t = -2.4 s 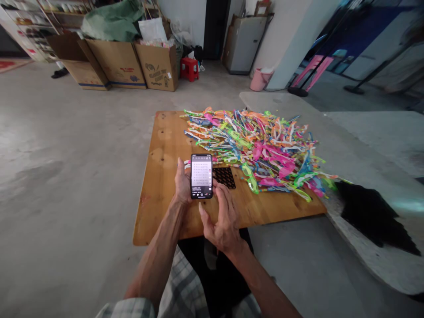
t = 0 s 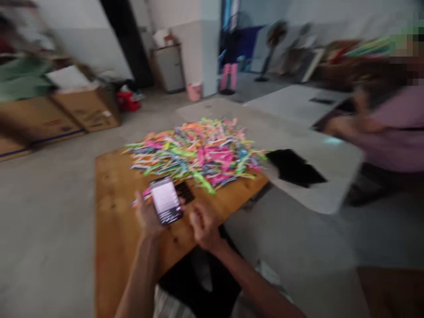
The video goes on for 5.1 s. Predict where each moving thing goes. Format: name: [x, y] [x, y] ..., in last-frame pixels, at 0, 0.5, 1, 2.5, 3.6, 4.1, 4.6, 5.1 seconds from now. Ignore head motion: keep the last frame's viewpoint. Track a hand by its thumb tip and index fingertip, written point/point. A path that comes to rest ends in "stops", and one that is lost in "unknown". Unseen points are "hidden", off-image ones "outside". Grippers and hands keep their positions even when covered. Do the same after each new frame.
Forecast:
right hand: [192, 217]/[191, 210] [181, 225]/[188, 212] [179, 228]/[180, 213] [177, 230]/[174, 211] [178, 232]/[175, 213] [179, 230]/[179, 212] [182, 227]/[182, 211] [183, 225]/[183, 210]

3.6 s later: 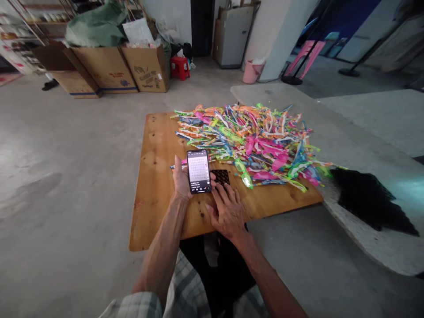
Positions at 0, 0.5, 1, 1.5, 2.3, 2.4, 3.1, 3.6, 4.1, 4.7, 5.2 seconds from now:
right hand: [210, 205]/[212, 188] [212, 205]/[216, 188] [214, 203]/[219, 189] stops

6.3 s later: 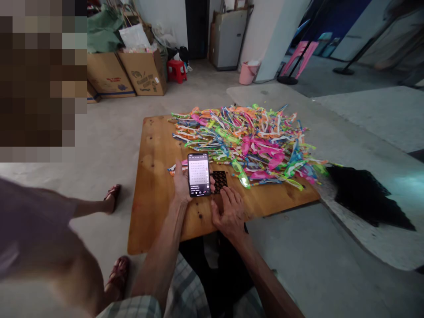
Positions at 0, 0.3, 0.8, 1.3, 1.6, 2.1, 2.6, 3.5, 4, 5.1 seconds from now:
black smartphone with lit screen: [199, 174] [199, 174] [198, 173] [198, 174] [199, 174] [200, 174] [199, 174] [200, 174] [201, 171] [227, 131]
left hand: [178, 161]/[209, 162] [178, 161]/[209, 164] [176, 162]/[206, 163] [176, 162]/[207, 164] [178, 162]/[208, 163] [179, 162]/[209, 164] [179, 162]/[209, 165] [179, 161]/[210, 163] [179, 156]/[214, 163] [208, 113]/[241, 115]
right hand: [214, 202]/[220, 190] [214, 202]/[220, 190] [215, 201]/[220, 190] [214, 202]/[220, 190] [214, 201]/[220, 189] [212, 205]/[213, 189] [212, 204]/[215, 190] [212, 204]/[215, 190] [213, 203]/[216, 189] [215, 193]/[215, 188]

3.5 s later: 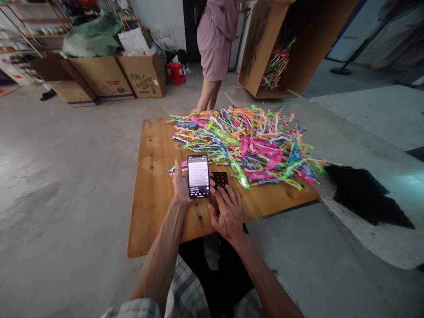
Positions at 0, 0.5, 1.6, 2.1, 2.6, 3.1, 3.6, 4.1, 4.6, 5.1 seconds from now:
black smartphone with lit screen: [199, 176] [200, 172] [224, 133] [224, 124] [229, 128] [235, 133] [240, 138] [235, 135] [227, 133] [232, 135]
left hand: [178, 163]/[209, 165] [178, 158]/[212, 164] [206, 115]/[238, 116] [214, 106]/[234, 110] unknown
right hand: [211, 205]/[214, 191] [212, 205]/[215, 190] [214, 194]/[214, 190] unknown

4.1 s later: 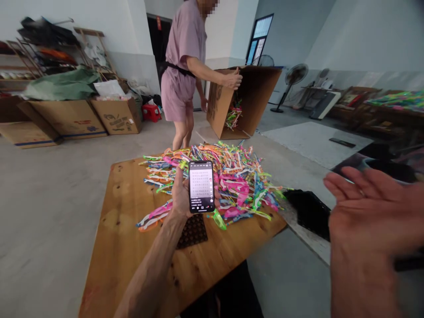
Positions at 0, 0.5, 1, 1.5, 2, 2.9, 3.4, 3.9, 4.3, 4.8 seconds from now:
left hand: [179, 169]/[215, 179] [174, 169]/[210, 171] [177, 169]/[213, 171] [176, 168]/[210, 176] [174, 169]/[211, 175] unknown
right hand: [379, 193]/[344, 169] [200, 251]/[199, 233] [195, 257]/[193, 236] [188, 257]/[192, 236] [191, 255]/[197, 232] [190, 251]/[198, 232] [196, 234]/[197, 225] [193, 252]/[198, 230] [198, 254]/[200, 232] [196, 257]/[195, 233]

